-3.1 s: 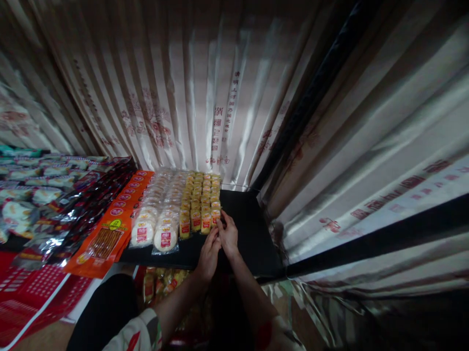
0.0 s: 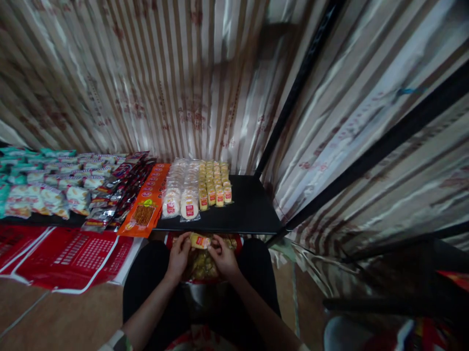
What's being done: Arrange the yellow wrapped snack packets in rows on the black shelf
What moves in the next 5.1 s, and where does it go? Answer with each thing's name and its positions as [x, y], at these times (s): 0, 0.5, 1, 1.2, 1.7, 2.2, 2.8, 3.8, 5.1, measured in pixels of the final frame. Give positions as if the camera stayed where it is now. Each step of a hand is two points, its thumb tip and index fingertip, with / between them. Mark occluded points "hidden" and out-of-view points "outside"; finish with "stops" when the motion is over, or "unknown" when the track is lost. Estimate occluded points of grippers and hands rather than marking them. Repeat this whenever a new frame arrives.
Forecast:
yellow wrapped snack packet: [199, 241] [213, 242] [221, 224] [218, 211] [220, 204] [221, 196] stops
left hand: [190, 239]/[191, 235] [213, 253]/[207, 244] [214, 242]/[211, 232] [212, 234]/[214, 226] [212, 221]/[214, 209] [213, 220]/[216, 206] [215, 219]/[217, 210] [216, 246]/[218, 238] unknown
right hand: [208, 247]/[211, 237] [219, 242]/[223, 235] [223, 231]/[224, 221] [221, 217]/[221, 207] [218, 209]/[217, 202] [220, 209]/[215, 203] [218, 211]/[212, 203] [216, 232]/[207, 227] unknown

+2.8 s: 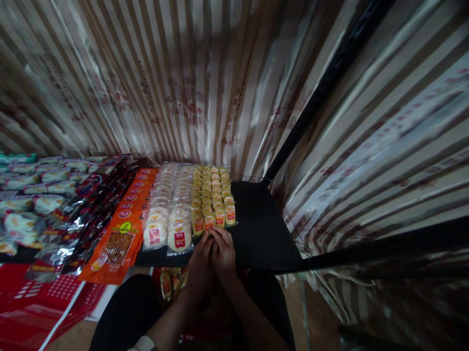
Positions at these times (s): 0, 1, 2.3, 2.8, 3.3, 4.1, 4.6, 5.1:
yellow wrapped snack packet: hidden hidden hidden hidden hidden [188, 292] [194, 292] [205, 307]
left hand: [211, 253]/[214, 240] [212, 296]/[216, 280] unknown
right hand: [216, 242]/[208, 229] [212, 276]/[201, 267] unknown

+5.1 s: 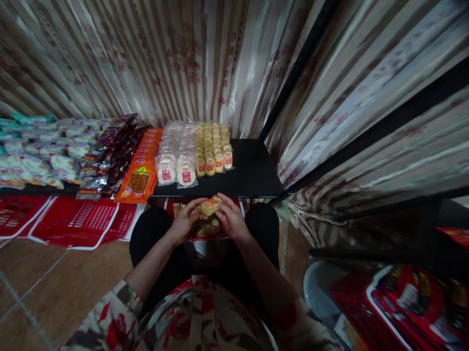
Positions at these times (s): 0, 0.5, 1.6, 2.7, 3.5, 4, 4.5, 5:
yellow wrapped snack packet: [210, 206] [213, 206] [219, 207] [213, 186] [203, 175] [202, 174] [202, 170] [201, 170]
left hand: [206, 216]/[208, 201] [209, 209]/[205, 199] [208, 205]/[210, 198] [208, 200]/[211, 192] [204, 187]/[204, 179] [202, 184]/[202, 178] [201, 182]/[203, 176] [204, 184]/[207, 176]
right hand: [220, 201]/[219, 194] [219, 207]/[221, 194] [220, 209]/[217, 202] [215, 188]/[216, 179] [209, 177]/[207, 173] stops

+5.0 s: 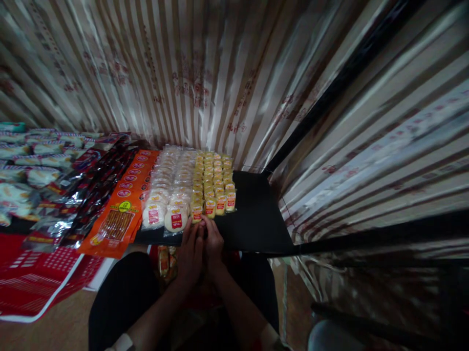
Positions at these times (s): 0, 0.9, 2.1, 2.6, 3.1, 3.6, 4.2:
yellow wrapped snack packet: hidden hidden hidden [203, 277] [209, 291] [230, 270] [257, 196]
left hand: [199, 237]/[203, 224] [172, 286]/[169, 271] [181, 278]/[185, 275] [196, 289]/[198, 279] [204, 297]/[202, 280] [223, 281]/[223, 267] [256, 206]/[254, 199]
right hand: [204, 227]/[200, 217] [191, 292]/[185, 285] [196, 278]/[193, 270] [205, 291]/[203, 280] [211, 302]/[210, 280] [231, 278]/[228, 264] [257, 200]/[256, 194]

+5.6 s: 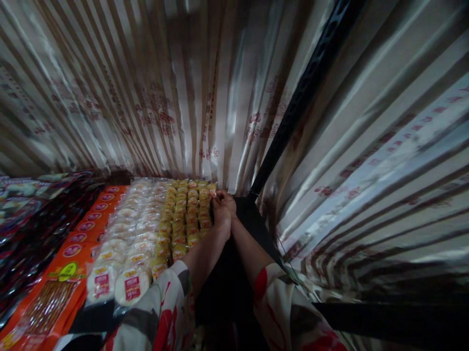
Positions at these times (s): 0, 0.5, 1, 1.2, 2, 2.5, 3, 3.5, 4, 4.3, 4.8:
yellow wrapped snack packet: hidden hidden hidden hidden hidden hidden outside outside outside outside [237, 271]

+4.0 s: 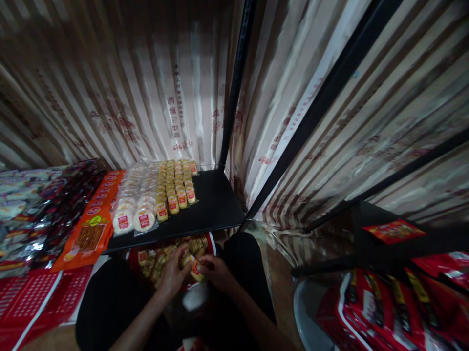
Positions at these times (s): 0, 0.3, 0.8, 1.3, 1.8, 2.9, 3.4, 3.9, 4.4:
yellow wrapped snack packet: [193, 268] [195, 253] [210, 200] [202, 175] [197, 171] stops
left hand: [190, 261]/[189, 247] [192, 248]/[190, 237] [206, 212]/[206, 205] [204, 183]/[202, 180] [202, 179]/[198, 178] [212, 204]/[208, 198] [174, 276]/[177, 268] [171, 282]/[175, 277] [190, 253]/[190, 247]
right hand: [197, 267]/[195, 266] [200, 254]/[200, 252] [213, 201]/[214, 200] [205, 177]/[205, 178] [198, 172]/[199, 173] [209, 189]/[208, 187] [195, 264]/[191, 256] [199, 261]/[194, 252] [198, 257]/[192, 248]

